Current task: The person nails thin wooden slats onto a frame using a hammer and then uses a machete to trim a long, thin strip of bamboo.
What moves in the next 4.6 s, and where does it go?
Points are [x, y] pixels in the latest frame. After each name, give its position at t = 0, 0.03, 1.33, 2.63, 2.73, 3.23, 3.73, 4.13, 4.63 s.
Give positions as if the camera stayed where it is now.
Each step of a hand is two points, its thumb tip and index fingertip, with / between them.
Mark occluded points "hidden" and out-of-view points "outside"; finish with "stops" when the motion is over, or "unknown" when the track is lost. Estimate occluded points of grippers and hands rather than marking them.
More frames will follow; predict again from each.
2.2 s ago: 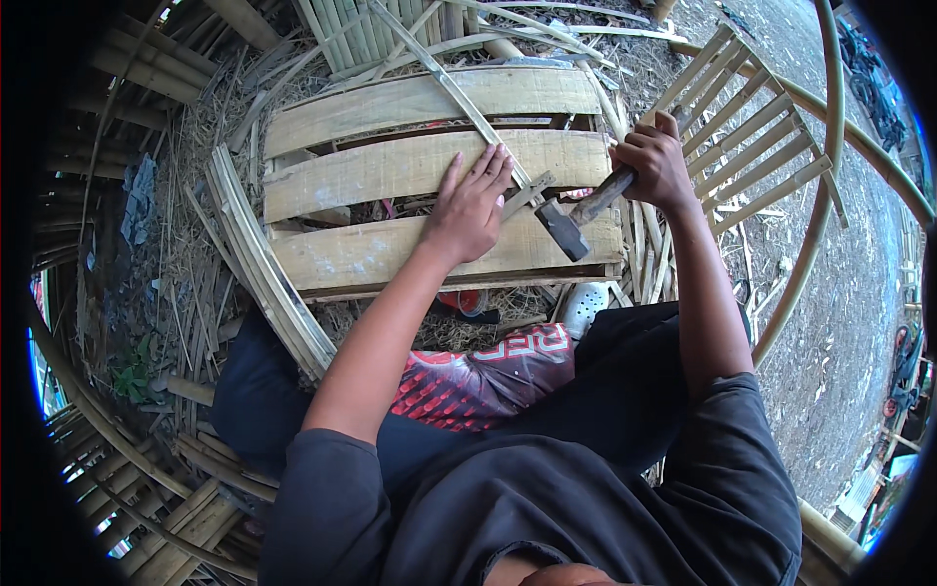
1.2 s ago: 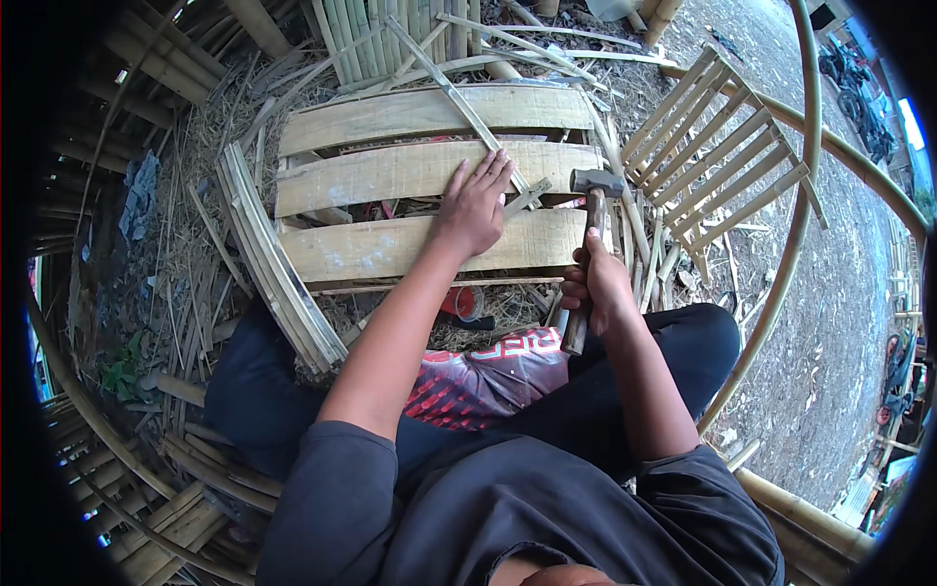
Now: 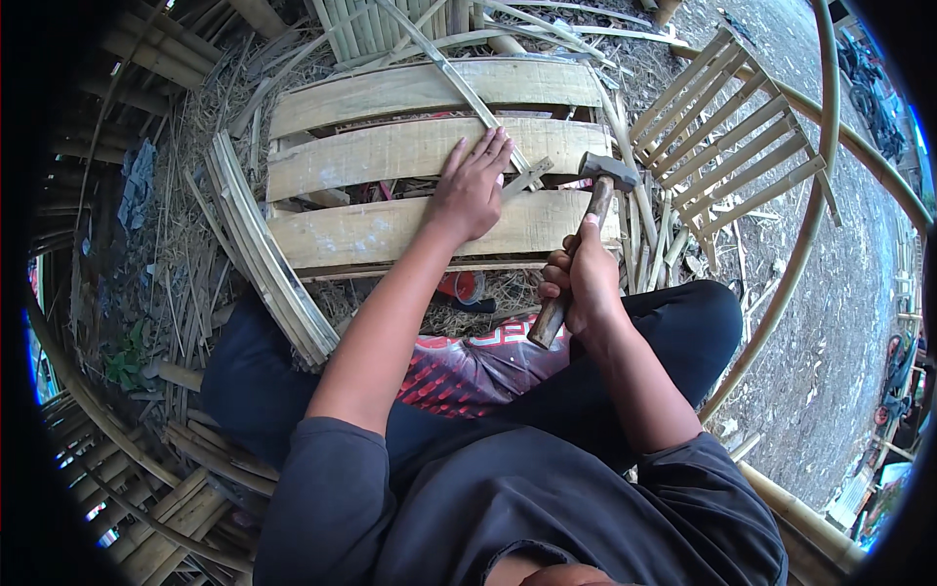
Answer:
hammer with wooden handle: [597, 209] [594, 211] [554, 232] [614, 172] [616, 172] [590, 154] [548, 124] [568, 106] [540, 113]
L-shaped frame of nailed slats: [492, 127] [491, 128] [494, 128] [496, 128] [495, 120] [469, 84] stops
left hand: [492, 179]/[509, 139] [492, 179]/[509, 139] [494, 178]/[511, 138] [510, 188]/[519, 149] [510, 177]/[517, 139] [494, 123]/[492, 92] [480, 120]/[480, 90] [482, 117]/[481, 91] [482, 112]/[481, 92]
right hand: [585, 216]/[562, 246] [578, 218]/[557, 249] [560, 228]/[540, 252] [613, 186]/[608, 226] [615, 184]/[611, 223] [589, 171]/[589, 206] [544, 144]/[542, 180] [545, 138]/[554, 166] [537, 142]/[546, 168]

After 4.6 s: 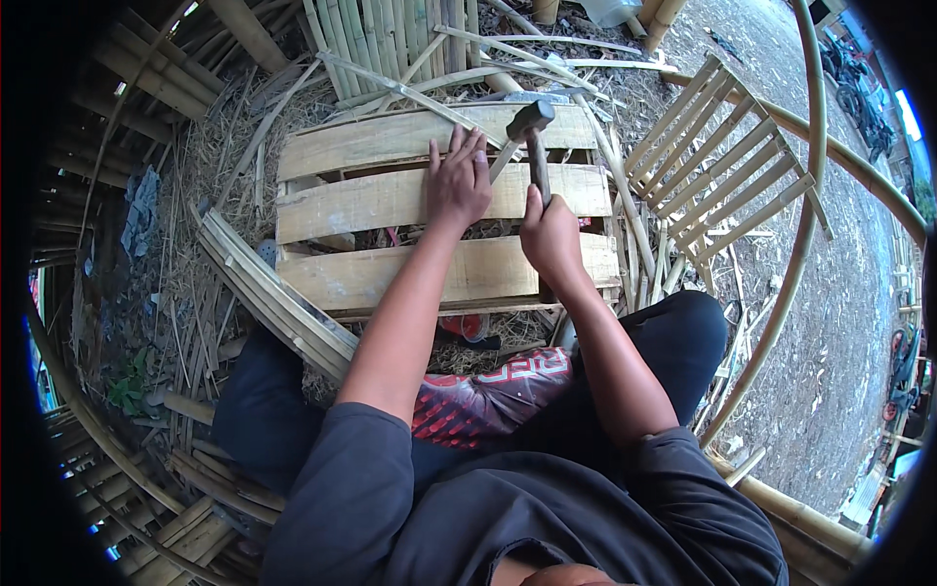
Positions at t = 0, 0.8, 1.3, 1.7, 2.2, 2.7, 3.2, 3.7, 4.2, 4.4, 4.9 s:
hammer with wooden handle: [537, 158] [536, 150] [544, 156] [529, 177] [585, 160] [547, 155] [584, 163] [578, 189] [595, 219] stops
L-shaped frame of nailed slats: [471, 127] [469, 133] [469, 129] [467, 128] [475, 138] [481, 143] [481, 141] [484, 125] [473, 161] [483, 185] [466, 224]
left hand: [481, 158]/[480, 137] [477, 153]/[477, 132] [474, 150]/[468, 124] [480, 154]/[471, 123] [498, 187]/[499, 147] [479, 164]/[474, 137] [505, 189]/[485, 149] [472, 150]/[464, 138] [457, 193]/[457, 175] [464, 224]/[464, 204] [245, 278]/[233, 278]
right hand: [536, 188]/[545, 212] [535, 195]/[553, 208] [537, 197]/[557, 210] [537, 199]/[556, 215] [574, 185]/[581, 211] [539, 199]/[558, 214] [574, 195]/[591, 210] [577, 224]/[583, 221] [517, 170]/[503, 198] [490, 188]/[482, 219] [462, 221]/[461, 250]

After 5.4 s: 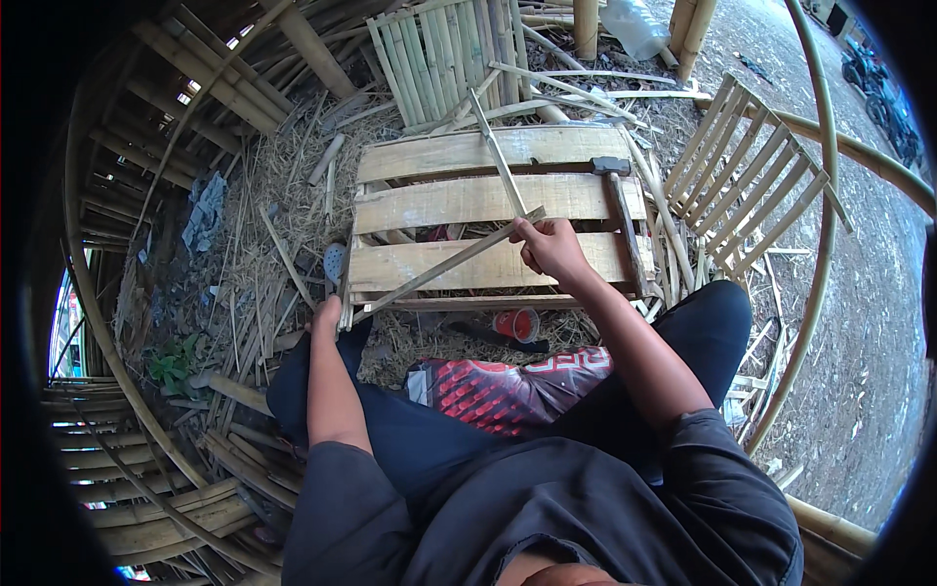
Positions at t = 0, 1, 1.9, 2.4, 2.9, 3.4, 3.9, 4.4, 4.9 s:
L-shaped frame of nailed slats: [517, 223] [536, 210] [609, 195] [626, 207] [638, 206] stops
bundle of bamboo slats: [347, 271] [301, 221] [368, 219] [388, 217] stops
left hand: [318, 297]/[315, 308] [285, 267]/[295, 287] [362, 272]/[374, 285] [387, 274]/[374, 300] [478, 284]/[463, 243] [502, 302]/[502, 256] [500, 304]/[497, 254] [557, 252]/[539, 220] [552, 253]/[548, 229]
right hand: [504, 217]/[502, 243] [539, 205]/[537, 231] [627, 182]/[621, 201] [641, 199]/[647, 220] [655, 216]/[663, 232] [663, 275]/[673, 282] [704, 235]/[710, 239] [632, 284]/[636, 284] [622, 283]/[625, 278]

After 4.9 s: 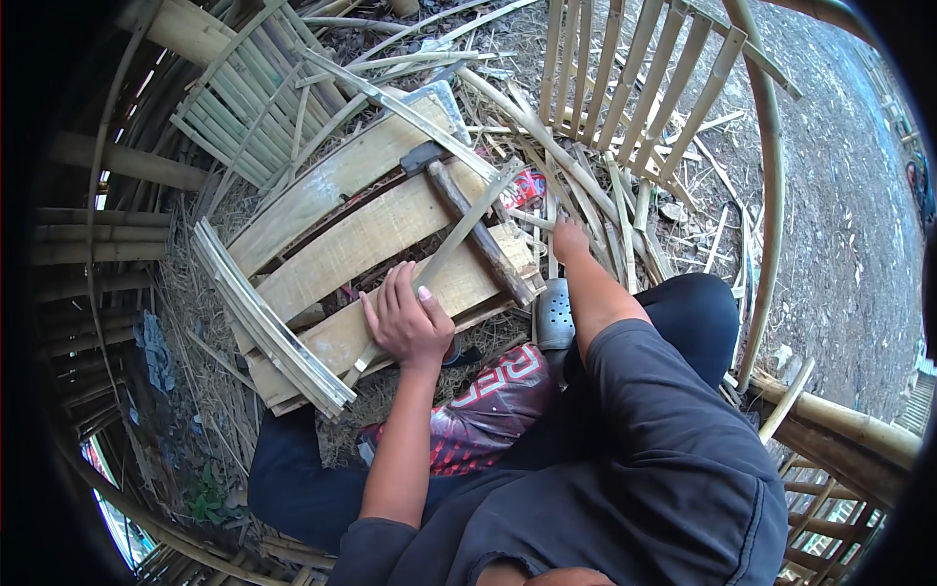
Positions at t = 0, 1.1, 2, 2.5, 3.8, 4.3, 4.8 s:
L-shaped frame of nailed slats: [493, 188] [491, 193] [481, 202] stops
long thin bamboo strip: [552, 220] [601, 162] [574, 85] [457, 117] [185, 414] [286, 395] [262, 391]
left hand: [422, 290]/[409, 262] [421, 285]/[409, 263] [428, 280]/[417, 260] [432, 278]/[423, 260] [176, 437]/[162, 388] [293, 453]/[278, 419] [273, 428]/[264, 395]
right hand: [555, 236]/[558, 228] [603, 157]/[602, 159] [588, 12]/[526, 48] [446, 96]/[410, 151] [495, 201]/[493, 186] [468, 356]/[476, 344] [484, 350]/[489, 341]

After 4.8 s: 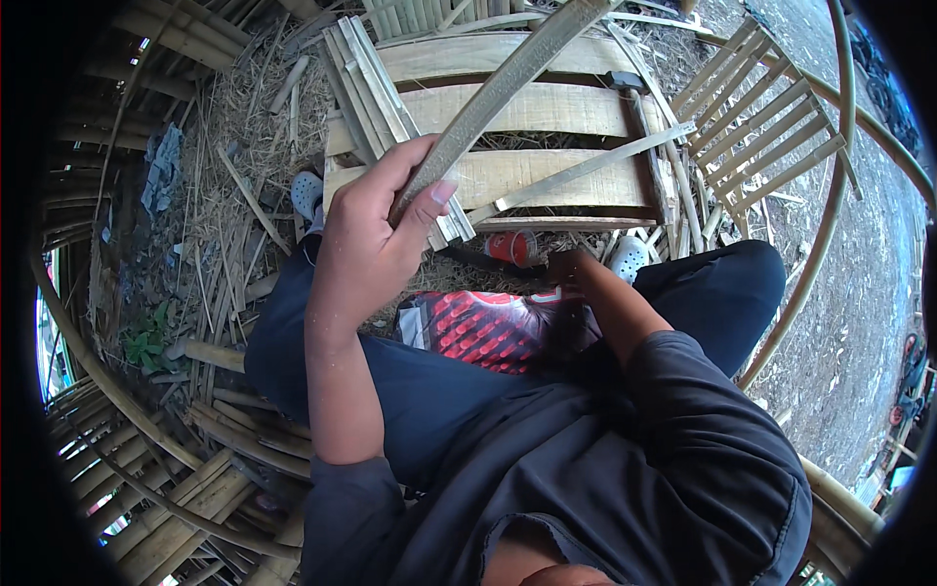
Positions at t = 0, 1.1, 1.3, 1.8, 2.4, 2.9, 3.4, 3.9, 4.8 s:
long thin bamboo strip: [454, 146] [347, 238] [326, 264] [376, 250] [404, 233] [407, 238] [411, 244] [415, 248] [429, 254]
black machete: [498, 265] [490, 264] [461, 278] [552, 342] [594, 39] [484, 115] [474, 54] [483, 68] [491, 79]
left hand: [453, 188]/[444, 155] [320, 188]/[340, 164] [306, 205]/[324, 180] [343, 188]/[361, 178] [431, 144]/[461, 142] [425, 180]/[450, 181] [427, 178]/[445, 172] [437, 189]/[460, 202] [445, 198]/[465, 215]
right hand: [539, 278]/[543, 273] [515, 264]/[522, 253] [499, 269]/[505, 254] [659, 240]/[644, 242] [605, 80]/[603, 109] [496, 154]/[526, 163] [511, 136]/[540, 140] [519, 136]/[550, 144] [511, 154]/[548, 154]

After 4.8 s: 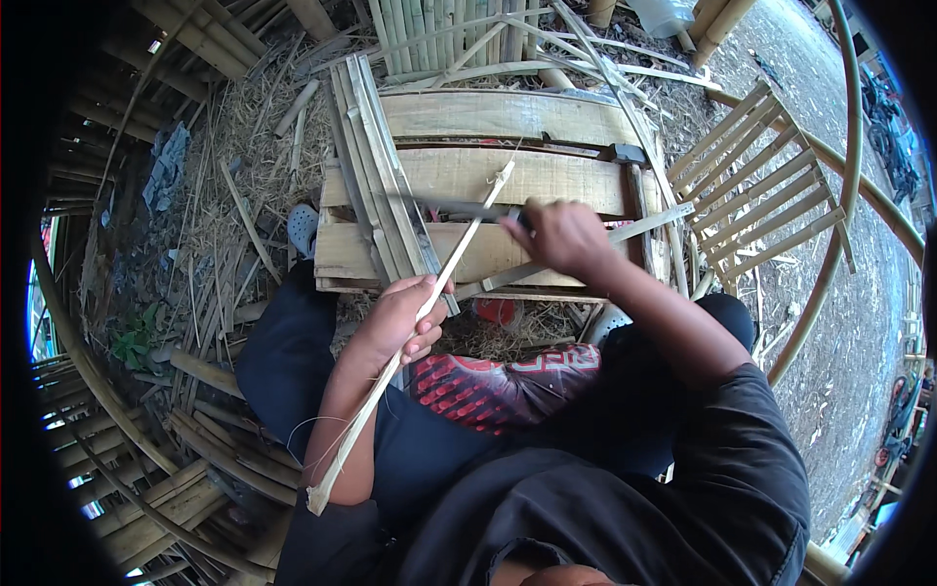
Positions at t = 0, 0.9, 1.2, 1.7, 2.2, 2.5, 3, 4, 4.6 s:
long thin bamboo strip: [411, 330] [392, 288] [386, 290] [437, 290] [447, 292] [453, 297] [459, 287] [459, 268] [454, 288]
black machete: [476, 209] [571, 150] [591, 157] [500, 160] [515, 131] [520, 126] [529, 110] [617, 82] [461, 232]
left hand: [431, 275]/[449, 293] [394, 251]/[421, 242] [389, 248]/[413, 229] [445, 247]/[471, 244] [461, 254]/[482, 261] [468, 258]/[486, 263] [465, 263]/[488, 268] [472, 255]/[476, 248] [458, 239]/[483, 250]
right hand: [501, 229]/[538, 229] [578, 162]/[608, 186] [620, 170]/[641, 185] [563, 181]/[589, 177] [550, 173]/[586, 173] [553, 166]/[585, 171] [561, 149]/[595, 162] [626, 103]/[634, 128] [529, 235]/[555, 224]

